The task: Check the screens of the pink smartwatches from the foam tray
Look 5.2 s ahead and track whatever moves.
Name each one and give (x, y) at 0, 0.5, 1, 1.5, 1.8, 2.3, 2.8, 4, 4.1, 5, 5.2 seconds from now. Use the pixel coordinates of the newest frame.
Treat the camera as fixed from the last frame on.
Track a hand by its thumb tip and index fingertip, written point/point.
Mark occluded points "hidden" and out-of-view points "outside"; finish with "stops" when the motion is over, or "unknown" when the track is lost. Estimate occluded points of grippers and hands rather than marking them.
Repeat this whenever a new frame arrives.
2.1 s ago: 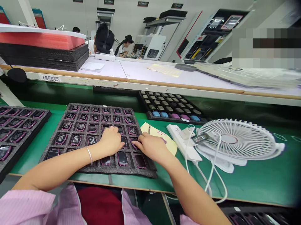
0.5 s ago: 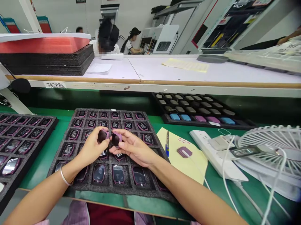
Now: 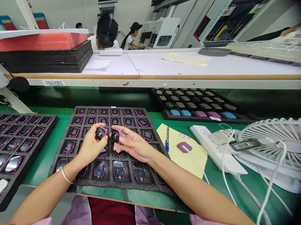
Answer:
pink smartwatch: (100, 133) (101, 135) (102, 135) (102, 135) (102, 135) (102, 136) (103, 136) (106, 133) (107, 134) (107, 136) (107, 136)
left hand: (107, 136)/(105, 126) (108, 138)/(107, 127) (108, 138)/(107, 127) (108, 139)/(107, 127) (109, 139)/(107, 128) (109, 139)/(108, 128) (109, 139)/(109, 128) (106, 129)/(106, 123) (108, 130)/(107, 123) (111, 137)/(107, 129) (111, 137)/(107, 130)

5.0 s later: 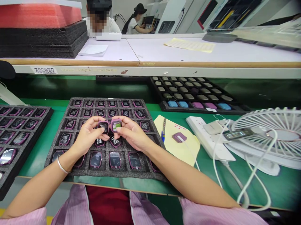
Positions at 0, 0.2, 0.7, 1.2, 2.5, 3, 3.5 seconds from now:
pink smartwatch: (103, 128) (103, 127) (104, 127) (105, 129) (102, 124) (94, 141) hidden
pink smartwatch: (116, 126) (116, 126) (116, 125) (117, 128) (116, 125) (128, 165) hidden
left hand: (107, 128)/(103, 121) (108, 129)/(103, 121) (106, 133)/(104, 120) (104, 125)/(105, 122) (108, 130)/(105, 114) unknown
right hand: (115, 129)/(112, 119) (114, 130)/(112, 120) (114, 132)/(113, 117) (114, 128)/(114, 122) (115, 131)/(114, 119) (132, 189)/(121, 149) unknown

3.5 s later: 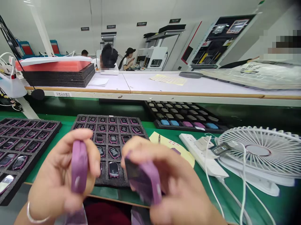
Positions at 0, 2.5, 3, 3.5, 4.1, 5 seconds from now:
pink smartwatch: (79, 167) hidden hidden (90, 130) (98, 135) (102, 135)
pink smartwatch: (143, 180) hidden hidden (131, 125) (110, 133) (114, 131)

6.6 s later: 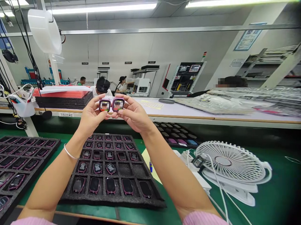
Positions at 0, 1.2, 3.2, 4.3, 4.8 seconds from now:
pink smartwatch: (105, 106) (100, 155) hidden (105, 156) (106, 157)
pink smartwatch: (118, 105) (111, 154) hidden (115, 156) (116, 157)
left hand: (110, 112)/(106, 95) (105, 158)/(102, 147) unknown
right hand: (117, 113)/(116, 97) (111, 157)/(109, 148) unknown

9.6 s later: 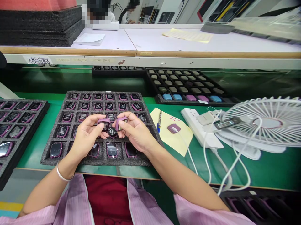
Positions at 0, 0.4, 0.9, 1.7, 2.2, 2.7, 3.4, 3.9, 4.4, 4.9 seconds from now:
pink smartwatch: (103, 124) (104, 123) (102, 123) (99, 121) (100, 120) (101, 120) (104, 124) (118, 124) (129, 130) (128, 132)
pink smartwatch: (121, 123) (121, 121) (121, 121) (120, 121) (122, 119) (119, 118) (122, 122) (144, 124) (147, 131) (146, 132)
left hand: (106, 124)/(104, 116) (108, 127)/(104, 115) (106, 126)/(103, 114) (103, 123)/(98, 111) unknown
right hand: (117, 121)/(118, 118) (115, 128)/(118, 115) (122, 114)/(117, 114) (119, 120)/(116, 113) (115, 119)/(115, 113) (121, 123)/(113, 110) (118, 118)/(116, 115) (144, 124)/(138, 115) (148, 137)/(139, 124) (135, 140)/(125, 133)

